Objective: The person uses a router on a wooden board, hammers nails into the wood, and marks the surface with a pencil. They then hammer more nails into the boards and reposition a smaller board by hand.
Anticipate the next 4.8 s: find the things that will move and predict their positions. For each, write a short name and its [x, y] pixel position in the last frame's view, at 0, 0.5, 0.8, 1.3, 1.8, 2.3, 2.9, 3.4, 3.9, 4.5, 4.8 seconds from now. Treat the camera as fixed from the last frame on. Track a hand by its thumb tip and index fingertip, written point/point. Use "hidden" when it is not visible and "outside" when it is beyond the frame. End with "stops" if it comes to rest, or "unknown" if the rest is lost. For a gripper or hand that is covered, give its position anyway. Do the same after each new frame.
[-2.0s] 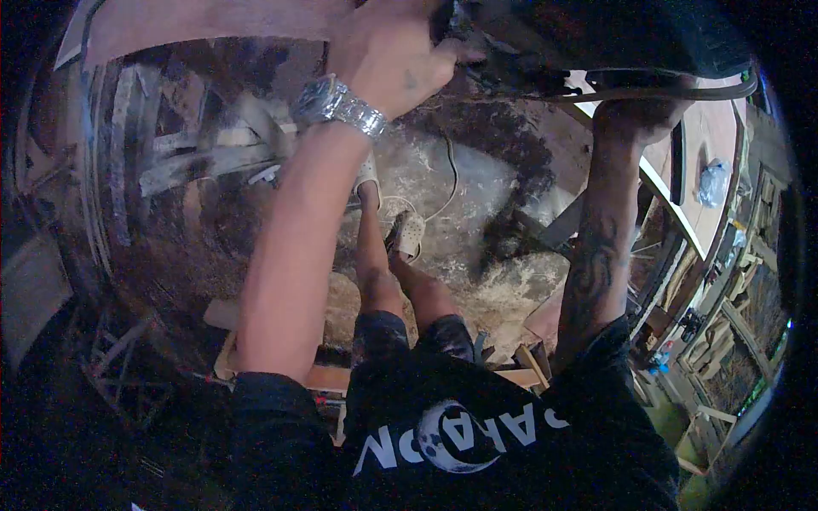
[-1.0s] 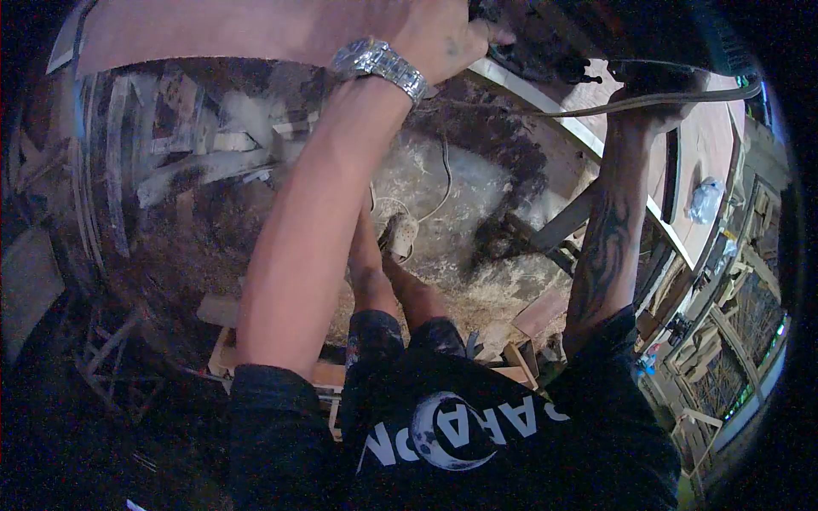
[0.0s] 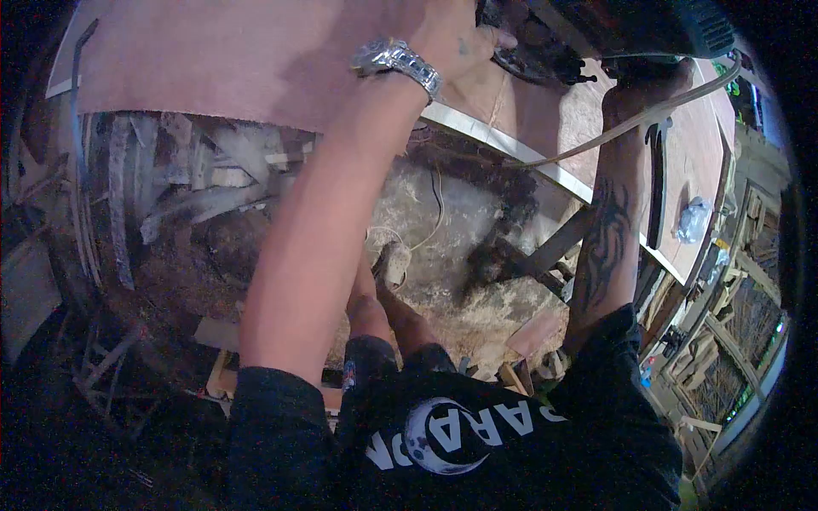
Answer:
teal electric router: [611, 26] [611, 12] [609, 6] outside outside outside outside outside [605, 2] [609, 75] [606, 104]
left hand: [511, 29]/outside [513, 10]/outside outside outside outside outside outside outside [508, 11]/outside [488, 90]/[478, 9] [468, 124]/[459, 43]
right hand: [685, 62]/[656, 49] [680, 48]/[648, 24] [680, 30]/[648, 12] [685, 6]/outside [682, 0]/outside outside [673, 1]/outside [680, 22]/[650, 3] [682, 58]/[654, 31] [679, 147]/[662, 108] [676, 174]/[661, 129]

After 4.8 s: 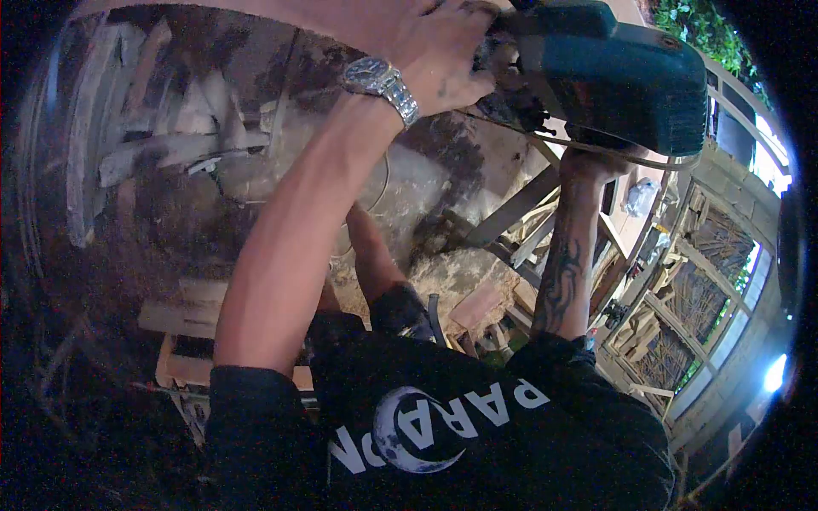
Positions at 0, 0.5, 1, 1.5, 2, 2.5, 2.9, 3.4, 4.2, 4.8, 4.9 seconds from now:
teal electric router: [598, 79] [590, 91] [588, 102] [591, 107] [592, 92] [527, 90] [653, 173] [673, 245] [661, 223] [646, 221] [646, 219]
left hand: [491, 73]/[496, 10] [482, 86]/[494, 10] [468, 91]/[489, 22] [465, 84]/[482, 27] [462, 56]/[477, 22] outside unknown
right hand: [644, 139]/[632, 107] [637, 144]/[623, 113] [641, 154]/[621, 119] [640, 162]/[622, 122] [614, 154]/[612, 130] [596, 149]/[578, 125] [625, 192]/[613, 174] [618, 281]/[620, 268] [651, 230]/[644, 226] [651, 235]/[640, 227] [645, 245]/[635, 238]

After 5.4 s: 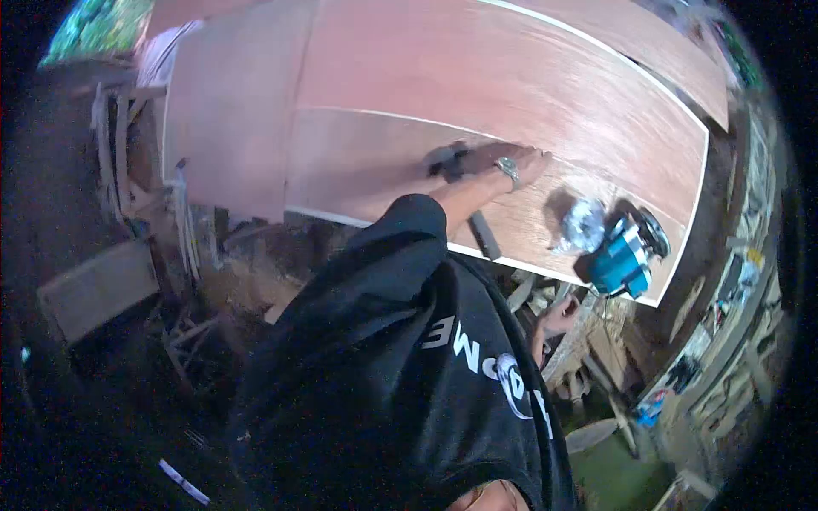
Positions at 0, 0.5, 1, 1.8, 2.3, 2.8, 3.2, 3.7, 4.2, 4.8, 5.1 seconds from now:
claw hammer: [470, 211] [456, 184] [386, 222] [327, 133] [328, 131] [329, 133] [336, 129] [338, 123] [325, 133] [376, 170] [409, 208]
left hand: [540, 163]/[540, 164] [333, 146]/[334, 142] [312, 109]/[316, 104] [321, 114]/[323, 110] [317, 112]/[321, 109] [317, 121]/[311, 103] [318, 120]/[311, 102] [317, 121]/[310, 102] [316, 120]/[309, 102] [317, 118]/[312, 100] [321, 113]/[313, 97]
right hand: [568, 295]/[571, 296] [457, 211]/[473, 206] [376, 253]/[390, 254] [312, 167]/[323, 172] [312, 162]/[324, 165] [322, 165]/[331, 164] [324, 160]/[336, 163] [314, 158]/[323, 153] [324, 161]/[334, 158] [369, 200]/[382, 201] [425, 230]/[437, 230]

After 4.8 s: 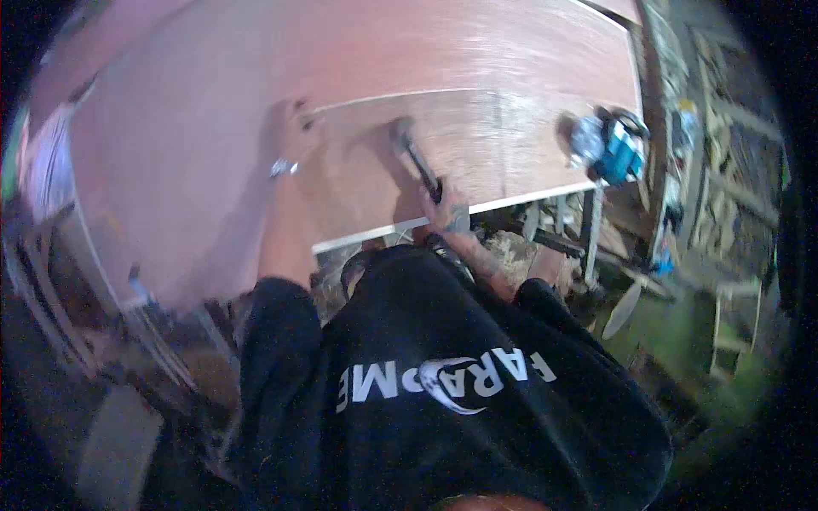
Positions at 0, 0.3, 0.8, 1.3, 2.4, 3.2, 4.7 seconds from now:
claw hammer: [415, 156] [468, 181] [460, 171] [460, 171] [458, 170] [406, 175] [378, 183]
left hand: [320, 121]/[305, 101] [325, 113]/[305, 97] [386, 195]/[370, 179] [461, 187]/[454, 177] [323, 175]/[322, 168] [326, 173]/[328, 165] [329, 182]/[314, 156]
right hand: [423, 191]/[435, 186] [492, 195]/[501, 189] [548, 109]/[552, 112] [466, 185]/[463, 179] [463, 204]/[480, 190] [409, 212]/[420, 210] [380, 215]/[387, 201]

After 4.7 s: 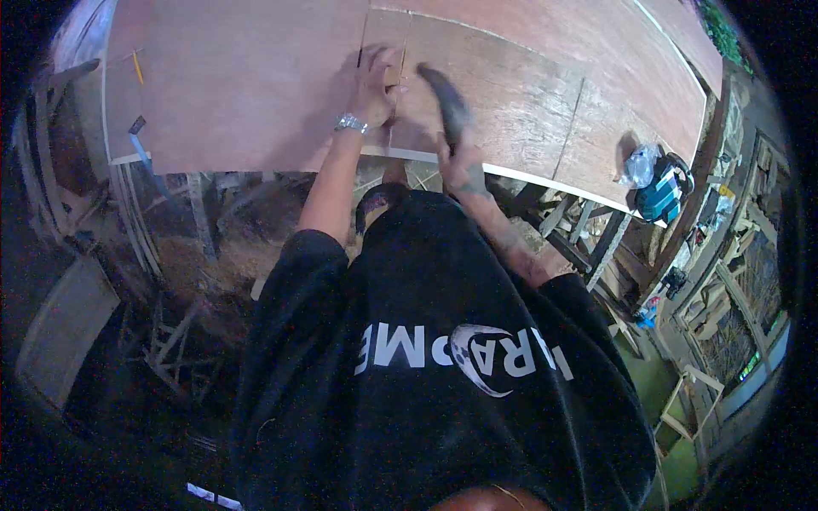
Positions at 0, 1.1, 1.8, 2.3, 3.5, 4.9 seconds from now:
claw hammer: [450, 106] [517, 133] [543, 154] [543, 154] [543, 154] [532, 138]
left hand: [398, 85]/[396, 52] [442, 167]/[433, 127] [441, 145]/[413, 113] [452, 166]/[418, 143] [482, 164]/[465, 141] [387, 80]/[383, 75]
right hand: [442, 137]/[454, 127] [510, 162]/[525, 162] [642, 162]/[643, 161] [631, 167]/[633, 163] [645, 163]/[643, 159] [534, 167]/[546, 165]

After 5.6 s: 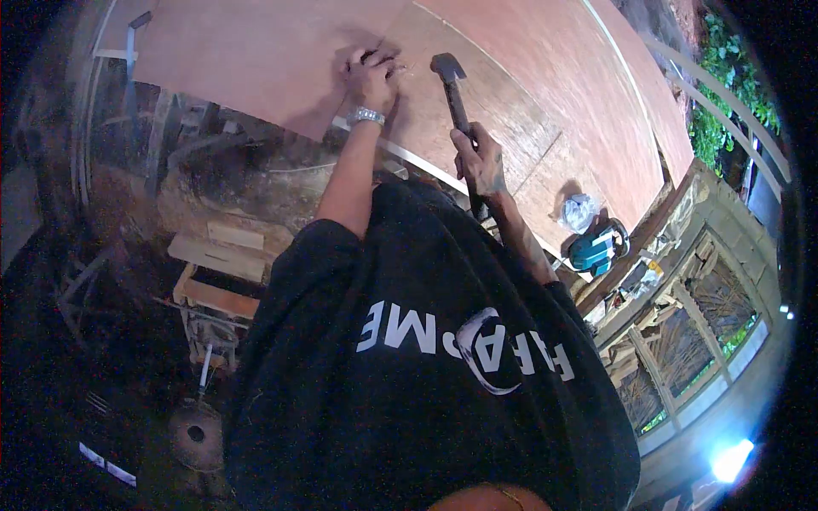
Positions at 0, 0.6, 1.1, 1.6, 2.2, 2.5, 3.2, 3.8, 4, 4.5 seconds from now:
claw hammer: [455, 102] [445, 82] [443, 93] [439, 80] [431, 84] [449, 85] [524, 144] stops
left hand: [397, 70]/[395, 63] [398, 68]/[404, 65] [391, 69]/[396, 57] [381, 71]/[386, 53] [370, 71]/[375, 52] [370, 103]/[354, 82] [351, 111]/[352, 113] [373, 154]/[375, 143] [420, 206]/[415, 197] [403, 202]/[395, 197]
right hand: [454, 132]/[459, 141] [439, 119]/[448, 121] [436, 129]/[447, 130] [435, 121]/[444, 115] [431, 126]/[442, 123] [452, 127]/[460, 124] [600, 211]/[605, 210] [574, 207]/[577, 200] [576, 214]/[582, 208] [572, 222]/[566, 216]

